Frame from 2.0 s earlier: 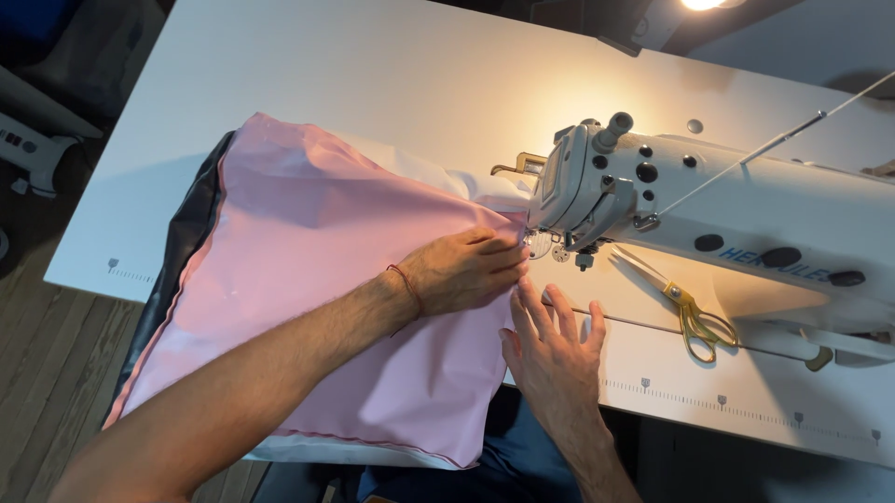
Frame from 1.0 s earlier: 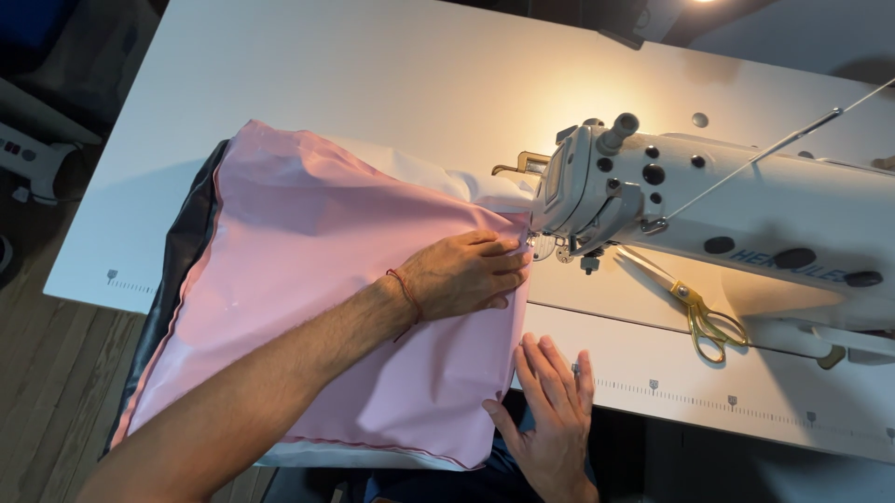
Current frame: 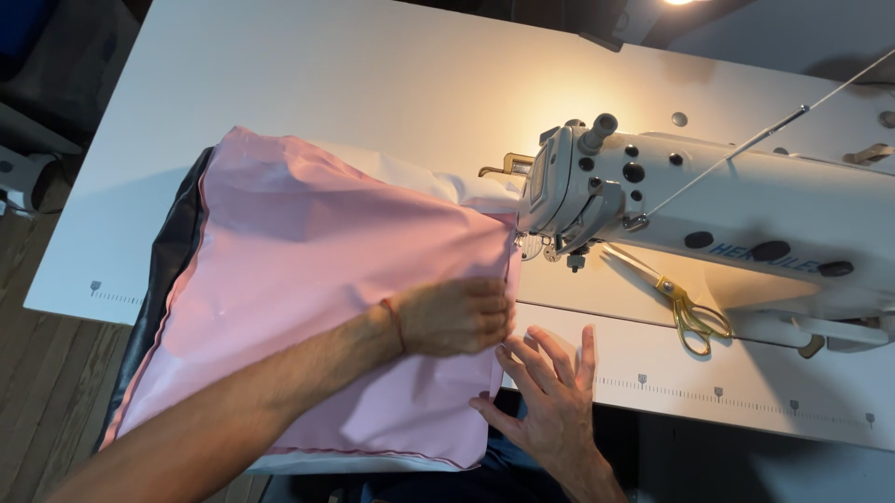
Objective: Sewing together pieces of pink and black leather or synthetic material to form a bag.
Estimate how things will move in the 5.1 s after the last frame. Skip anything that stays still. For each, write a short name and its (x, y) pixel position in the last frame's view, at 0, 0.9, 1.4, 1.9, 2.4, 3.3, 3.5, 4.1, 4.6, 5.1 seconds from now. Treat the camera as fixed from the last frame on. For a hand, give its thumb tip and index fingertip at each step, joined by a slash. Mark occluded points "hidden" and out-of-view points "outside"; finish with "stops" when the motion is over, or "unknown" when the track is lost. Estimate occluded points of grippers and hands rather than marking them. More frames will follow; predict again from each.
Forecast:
pink, white and black leather bag: (308, 282) (306, 281) (305, 274) (317, 266) (334, 246) (348, 223) (349, 216) (357, 202) (356, 201) (365, 207)
left hand: (487, 335)/(507, 317) (496, 309)/(508, 268) (497, 315)/(505, 280) (506, 300)/(513, 259) (514, 270)/(524, 232) (512, 237)/(527, 199) (512, 236)/(531, 197) (514, 227)/(523, 188) (517, 227)/(524, 183) (511, 277)/(530, 206)
right hand: (474, 401)/(503, 351) (473, 403)/(501, 348) (475, 396)/(502, 341) (482, 380)/(511, 321) (492, 352)/(523, 291) (499, 324)/(524, 259) (498, 320)/(523, 256) (495, 304)/(523, 242) (502, 309)/(527, 251) (511, 336)/(526, 298)

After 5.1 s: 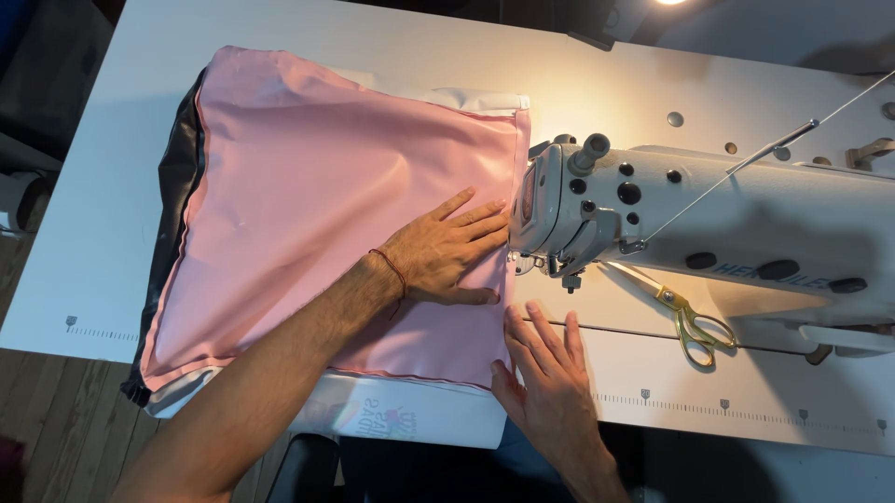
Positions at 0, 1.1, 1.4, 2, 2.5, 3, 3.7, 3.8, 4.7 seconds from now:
pink, white and black leather bag: (333, 235) (339, 234) (342, 232) (339, 238) (341, 233) (332, 232) (329, 269) (335, 271) (328, 267)
left hand: (495, 302)/(513, 224) (511, 315)/(504, 230) (511, 319)/(506, 231) (507, 315)/(506, 225) (509, 315)/(507, 228) (510, 329)/(512, 234) (503, 477)/(485, 426) (493, 448)/(489, 428) (509, 428)/(511, 422)
right hand: (496, 367)/(510, 327) (492, 395)/(511, 388) (489, 388)/(513, 410) (485, 398)/(504, 404) (491, 406)/(498, 405) (477, 436)/(486, 407) (505, 449)/(494, 419) (508, 449)/(500, 427) (463, 466)/(459, 439)

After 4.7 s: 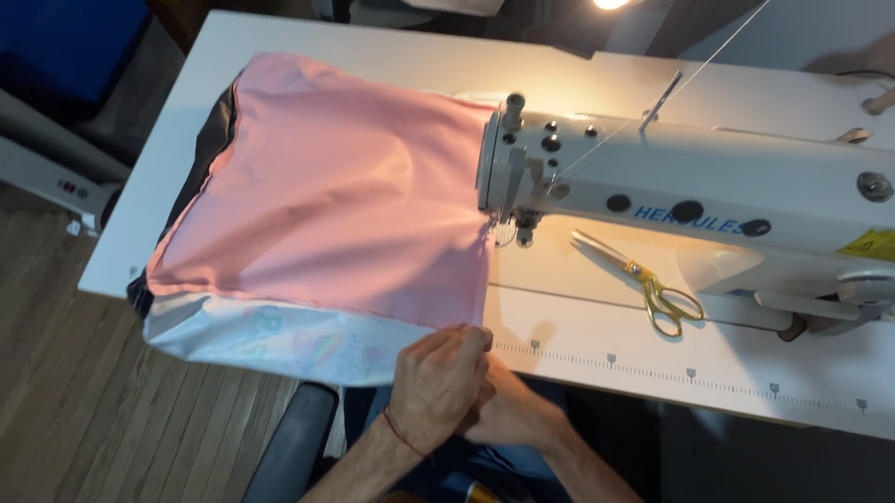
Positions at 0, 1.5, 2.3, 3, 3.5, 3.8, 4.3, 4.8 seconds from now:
pink, white and black leather bag: (329, 221) (322, 224) (321, 215) (335, 207) (335, 203) (336, 193) (332, 192) (339, 184)
left hand: (482, 350)/(482, 341) (471, 310)/(473, 284) (468, 316)/(475, 250) (474, 295)/(470, 234) (476, 285)/(475, 225) (478, 286)/(477, 227) (477, 281)/(466, 262) (478, 270)/(472, 248)
right hand: (455, 418)/(451, 393) (472, 377)/(463, 337) (467, 380)/(465, 331) (460, 374)/(471, 318) (452, 374)/(474, 308) (446, 377)/(476, 300) (450, 374)/(477, 301) (453, 362)/(478, 288)

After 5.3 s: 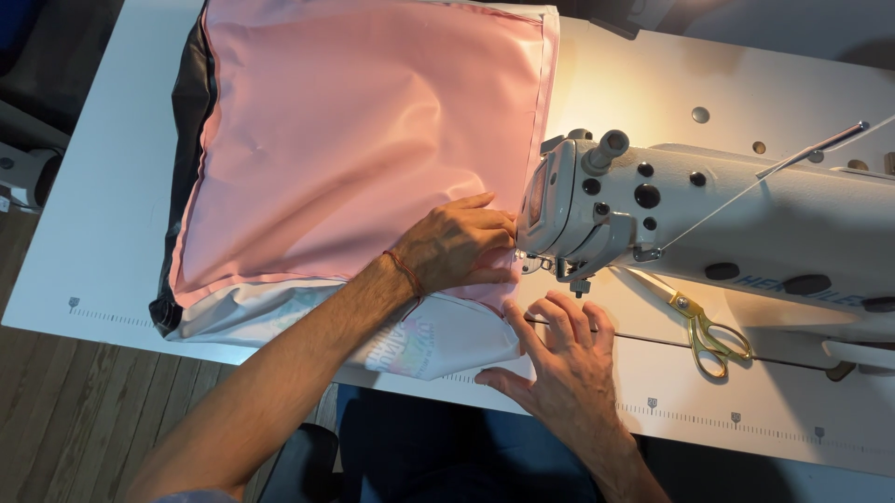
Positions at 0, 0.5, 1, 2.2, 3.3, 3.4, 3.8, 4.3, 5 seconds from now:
pink, white and black leather bag: (355, 176) (353, 166) (357, 156) (384, 213) (343, 237) (335, 241) (338, 258) (326, 269) (325, 274)
left hand: (510, 283)/(504, 246) (510, 283)/(498, 246) (502, 258)/(520, 214) (208, 222)/(130, 229) (512, 320)/(510, 295) (516, 338)/(501, 324) (500, 356)/(510, 332) (510, 363)/(522, 336) (513, 368)/(523, 336)
right hand: (479, 384)/(512, 304) (477, 373)/(511, 294) (475, 361)/(509, 284) (517, 360)/(535, 322) (525, 370)/(535, 333) (521, 377)/(528, 334) (514, 372)/(527, 326) (512, 387)/(540, 345) (513, 387)/(536, 338)

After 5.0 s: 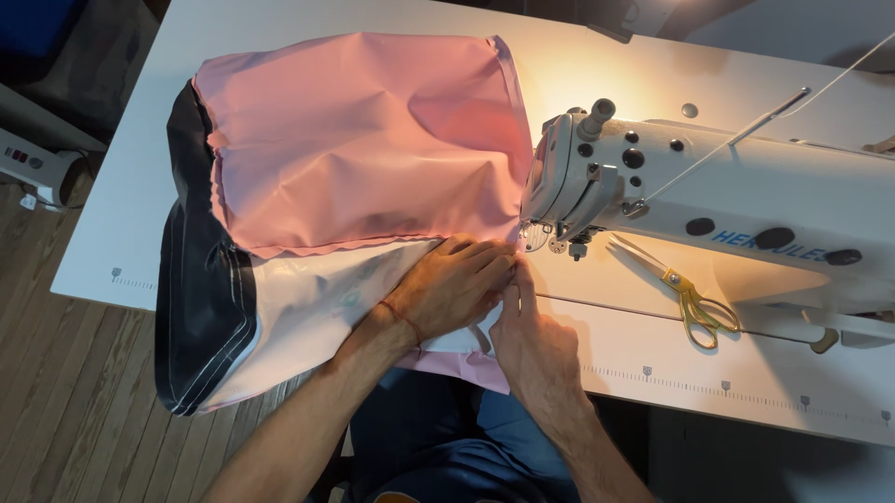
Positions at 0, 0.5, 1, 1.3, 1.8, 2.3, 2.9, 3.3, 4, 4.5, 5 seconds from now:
pink, white and black leather bag: (333, 212) (333, 209) (341, 206) (346, 204) (346, 208) (345, 205) (347, 197) (348, 209) (355, 204) (347, 201) (352, 196)
left hand: (497, 296)/(506, 266) (500, 293)/(515, 255) (503, 287)/(516, 250) (505, 283)/(515, 248) (509, 282)/(521, 242) (510, 279)/(519, 238) (504, 262)/(521, 234) (506, 274)/(508, 263) (512, 277)/(519, 241) (515, 275)/(523, 243) (516, 276)/(527, 241)
right hand: (500, 321)/(519, 274) (503, 314)/(521, 267) (506, 313)/(523, 269) (507, 310)/(524, 267) (511, 310)/(527, 267) (510, 311)/(524, 271) (511, 330)/(518, 297) (517, 338)/(520, 308) (518, 341)/(526, 319) (518, 340)/(527, 310) (518, 337)/(526, 304)

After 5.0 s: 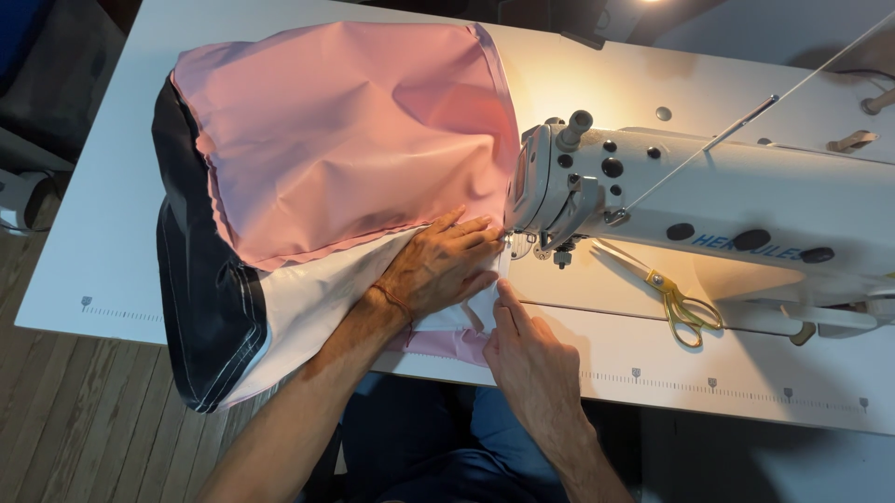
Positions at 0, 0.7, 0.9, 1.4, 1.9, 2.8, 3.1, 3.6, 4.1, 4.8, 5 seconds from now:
pink, white and black leather bag: (324, 207) (326, 197) (323, 194) (333, 183) (332, 180) (319, 184) (344, 188) (285, 371) (253, 291) (253, 333) (250, 320)
left hand: (493, 279)/(501, 244) (493, 271)/(500, 234) (496, 268)/(501, 231) (494, 263)/(506, 224) (484, 263)/(490, 230) (141, 191)/(107, 183) (185, 97)/(129, 93) (100, 474)/(115, 397) (483, 385)/(477, 359) (456, 354)/(459, 317) (454, 349)/(458, 314)
right hand: (498, 339)/(504, 306) (498, 330)/(505, 292) (497, 328)/(506, 291) (498, 322)/(504, 282) (497, 320)/(502, 280) (496, 333)/(551, 291) (481, 369)/(483, 380) (496, 362)/(521, 337) (488, 339)/(505, 334) (484, 372)/(478, 340) (482, 374)/(479, 336)

